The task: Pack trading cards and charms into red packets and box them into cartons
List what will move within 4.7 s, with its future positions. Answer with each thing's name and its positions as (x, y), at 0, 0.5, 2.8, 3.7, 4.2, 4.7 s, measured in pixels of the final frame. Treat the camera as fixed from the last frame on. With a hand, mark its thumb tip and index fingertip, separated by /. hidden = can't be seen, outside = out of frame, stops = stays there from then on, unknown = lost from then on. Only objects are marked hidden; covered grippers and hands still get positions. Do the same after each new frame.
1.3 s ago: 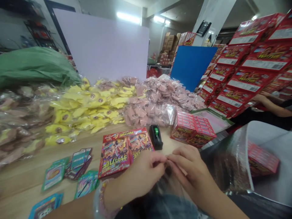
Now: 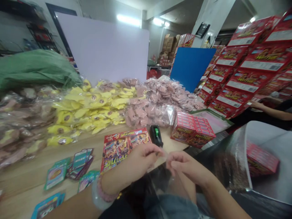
clear plastic bag: (163, 178) (187, 177) (196, 213) outside (127, 205) (117, 188)
left hand: (160, 156)/(165, 160) outside/(195, 166) (159, 126)/(172, 129) (135, 192)/(141, 151) (103, 160)/(98, 162) (110, 138)/(108, 139)
right hand: (173, 163)/(170, 168) (192, 162)/(190, 175) outside/(251, 218) (167, 162)/(173, 166) (154, 151)/(156, 147) unknown

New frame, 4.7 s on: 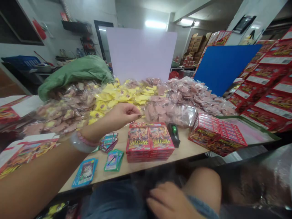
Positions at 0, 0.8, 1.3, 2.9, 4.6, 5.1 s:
clear plastic bag: (144, 155) (150, 142) (151, 134) (149, 129) (151, 141) (151, 146)
left hand: (141, 118)/(139, 119) (142, 122)/(141, 125) (135, 121)/(133, 125) (133, 122)/(130, 125) (136, 150)/(124, 135) (135, 129)/(134, 141)

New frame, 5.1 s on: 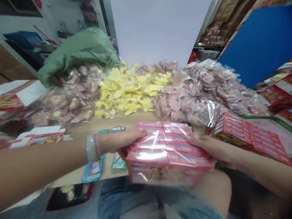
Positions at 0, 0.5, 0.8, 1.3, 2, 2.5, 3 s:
stack of red printed boxes: (167, 153) (159, 153) (157, 144) stops
clear plastic bag: (167, 159) (159, 148) (157, 138) (158, 125) (151, 121) (155, 123) (161, 134)
left hand: (147, 136)/(144, 148) (146, 127)/(146, 135) (134, 136)/(143, 126) (145, 106)/(147, 110) (146, 109)/(147, 113) (145, 107)/(147, 108) (148, 109)/(149, 111)
right hand: (183, 141)/(187, 154) (174, 129)/(172, 138) (177, 139)/(169, 133) (171, 101)/(169, 100) (144, 102)/(148, 108) unknown

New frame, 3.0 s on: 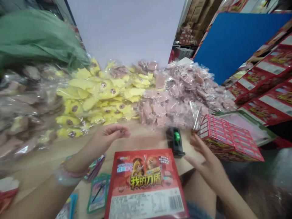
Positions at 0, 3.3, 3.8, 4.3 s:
stack of red printed boxes: (145, 184) (147, 179) (148, 174) (150, 164)
clear plastic bag: (146, 164) (147, 178) (148, 173) (150, 165)
right hand: (177, 148)/(183, 129) (172, 174)/(184, 189) unknown

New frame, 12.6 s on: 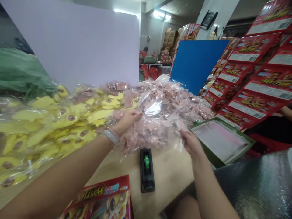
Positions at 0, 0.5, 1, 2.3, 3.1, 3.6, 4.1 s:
clear plastic bag: (160, 125) (206, 138) (187, 137) hidden hidden hidden hidden
left hand: (143, 115)/(139, 120) (164, 113)/(158, 118) (173, 167)/(164, 171) unknown

